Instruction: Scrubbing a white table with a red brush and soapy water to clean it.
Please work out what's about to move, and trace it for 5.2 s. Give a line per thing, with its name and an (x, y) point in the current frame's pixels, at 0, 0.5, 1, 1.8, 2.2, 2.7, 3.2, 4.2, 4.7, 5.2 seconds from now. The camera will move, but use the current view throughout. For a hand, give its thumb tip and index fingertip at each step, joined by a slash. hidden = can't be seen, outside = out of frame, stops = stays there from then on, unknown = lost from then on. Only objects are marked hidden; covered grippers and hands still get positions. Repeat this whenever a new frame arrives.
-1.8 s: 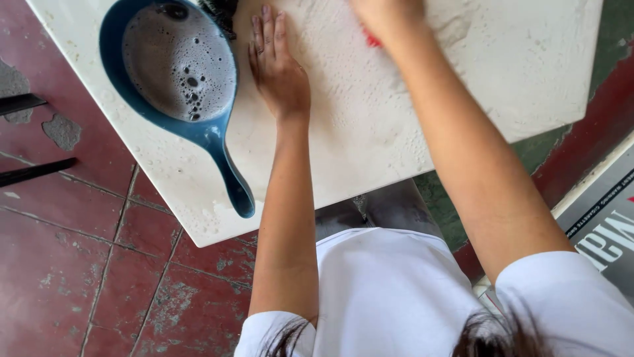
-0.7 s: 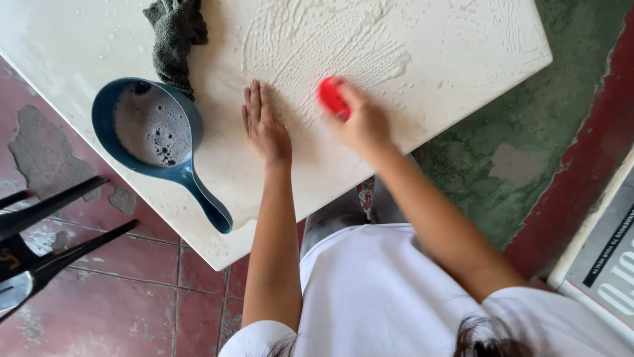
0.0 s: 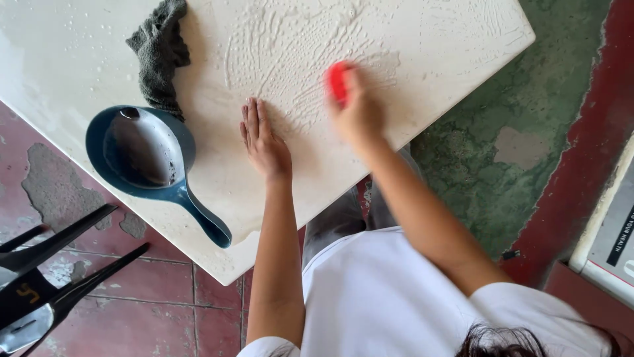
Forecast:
red scrub brush: (339, 84) (483, 62) (434, 99) (524, 58) (493, 73) (478, 92) (543, 68) (463, 96) (489, 83) (491, 81)
left hand: (264, 125)/(260, 100) (268, 127)/(263, 97) (352, 120)/(340, 97) (462, 68)/(449, 39) (454, 64)/(448, 36) (452, 63)/(452, 33) (401, 102)/(391, 77) (367, 135)/(358, 111) stops
right hand: (327, 92)/(345, 70) (448, 56)/(478, 43) (416, 117)/(434, 87) (506, 87)/(537, 43) (496, 92)/(524, 49) (479, 111)/(495, 64) (516, 84)/(545, 55) (449, 124)/(463, 87) (465, 108)/(482, 74) (469, 110)/(485, 73)

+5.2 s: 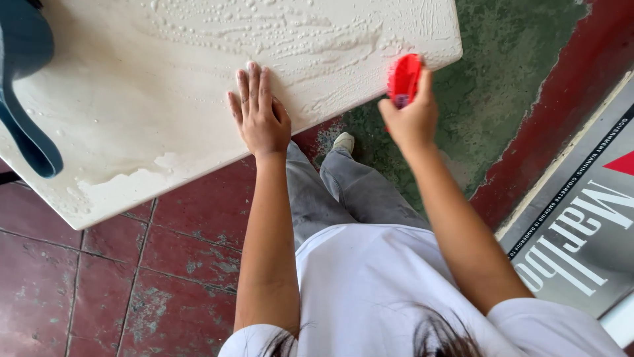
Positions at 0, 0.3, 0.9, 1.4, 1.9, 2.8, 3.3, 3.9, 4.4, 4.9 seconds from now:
red scrub brush: (404, 81) (325, 108) (304, 116) (278, 108) (285, 134) (286, 89) (273, 72) (292, 123) (338, 106) (354, 104)
left hand: (268, 100)/(263, 69) (257, 97)/(258, 71) (208, 129)/(191, 101) (228, 111)/(211, 82) (233, 109)/(223, 79) (232, 114)/(228, 82) (232, 113)/(227, 83) (230, 112)/(227, 83) (232, 111)/(229, 81) (233, 111)/(233, 81)
right hand: (378, 106)/(401, 71) (327, 133)/(331, 91) (296, 142)/(307, 101) (277, 136)/(287, 91) (290, 150)/(291, 99) (299, 122)/(290, 73) (290, 113)/(279, 61) (303, 142)/(302, 97) (320, 131)/(335, 95) (330, 130)/(350, 92)

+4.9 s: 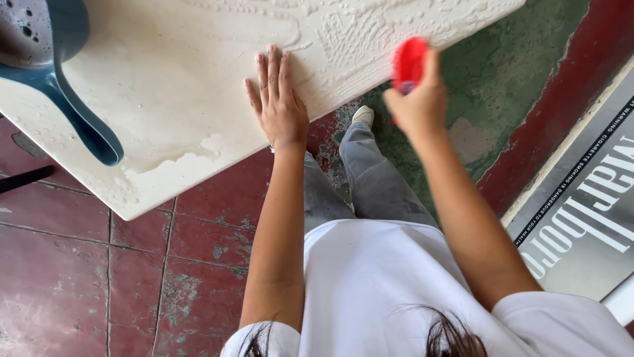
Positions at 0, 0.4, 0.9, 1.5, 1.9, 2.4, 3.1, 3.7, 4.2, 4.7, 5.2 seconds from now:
red scrub brush: (409, 67) (388, 77) (369, 52) (249, 115) (221, 109) (243, 97) (270, 109) (144, 208) (127, 217) (174, 227) (179, 170)
blue water dipper: (34, 42) (34, 42) (34, 42) (34, 42) (34, 42) (34, 42) (34, 42) (34, 42) (34, 42) (34, 42) outside
left hand: (282, 85)/(281, 52) (284, 84)/(286, 52) (263, 96)/(253, 66) (211, 125)/(194, 94) (212, 129)/(194, 97) (189, 142)/(172, 116) (106, 153)/(90, 130) (103, 160)/(92, 136) (103, 176)/(96, 154) (115, 176)/(126, 161) (74, 81)/(114, 64)
right hand: (381, 99)/(405, 55) (374, 107)/(396, 60) (357, 81)/(384, 29) (263, 131)/(258, 79) (240, 125)/(230, 70) (254, 122)/(248, 69) (241, 118)/(263, 91) (145, 205)/(157, 182) (116, 227)/(129, 197) (144, 222)/(174, 194) (150, 174)/(173, 131)

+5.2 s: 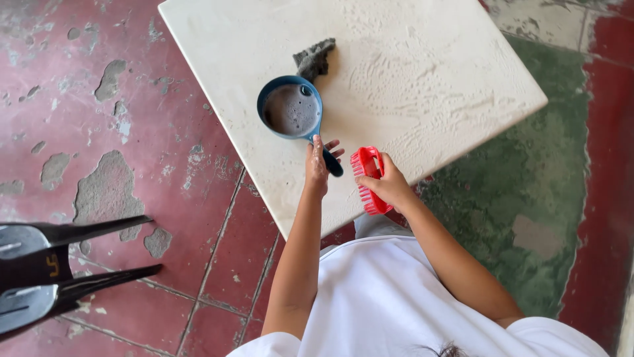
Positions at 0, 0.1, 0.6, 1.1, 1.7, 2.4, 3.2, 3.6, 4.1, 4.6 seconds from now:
red scrub brush: (371, 179) (366, 171) (297, 143) (207, 308) outside outside outside outside outside outside
blue water dipper: (291, 110) (291, 109) (278, 153) (182, 331) outside outside outside outside outside outside
left hand: (316, 137)/(323, 136) (312, 132)/(320, 135) (298, 183)/(307, 189) (229, 339)/(241, 337) outside outside outside outside outside outside
right hand: (357, 179)/(368, 158) (354, 170)/(363, 148) (289, 161)/(284, 117) (203, 325)/(192, 292) outside outside outside outside outside outside

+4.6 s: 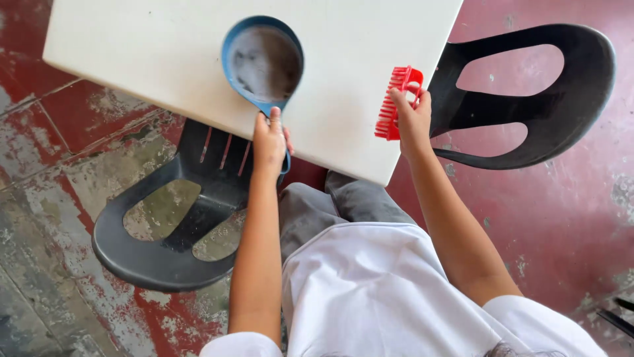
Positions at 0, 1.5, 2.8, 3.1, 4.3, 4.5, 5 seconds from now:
red scrub brush: (398, 103) (341, 114) (404, 93) (321, 114) (318, 117) (403, 103) (383, 123)
blue water dipper: (263, 64) (233, 18) stops
left hand: (276, 110)/(282, 122) (300, 97)/(299, 73) (302, 94)/(302, 69) (302, 94)/(302, 69) (299, 92)/(305, 69) (299, 92)/(306, 73) (298, 94)/(306, 76)
right hand: (395, 92)/(406, 88) (337, 124)/(354, 106) (378, 101)/(395, 94) (319, 123)/(336, 105) (313, 126)/(332, 109) (382, 104)/(400, 103) (361, 122)/(379, 121)

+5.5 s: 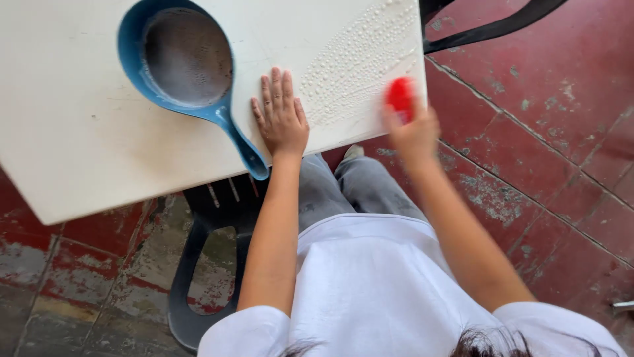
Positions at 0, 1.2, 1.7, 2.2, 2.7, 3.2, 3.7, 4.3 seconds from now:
red scrub brush: (400, 100) (412, 68) (388, 131) (375, 111) (399, 61) (372, 97) (406, 56) (400, 55)
left hand: (295, 101)/(287, 74) (328, 107)/(319, 81) (325, 107)/(317, 83) (321, 111)/(318, 86) (320, 112)/(318, 86) (320, 114)/(319, 88) (321, 115)/(320, 88) (306, 115)/(299, 89)
right hand: (378, 115)/(399, 98) (390, 101)/(404, 79) (383, 135)/(394, 103) (372, 131)/(375, 103) (381, 92)/(396, 70) (370, 106)/(381, 76) (386, 80)/(405, 58) (392, 71)/(411, 38)

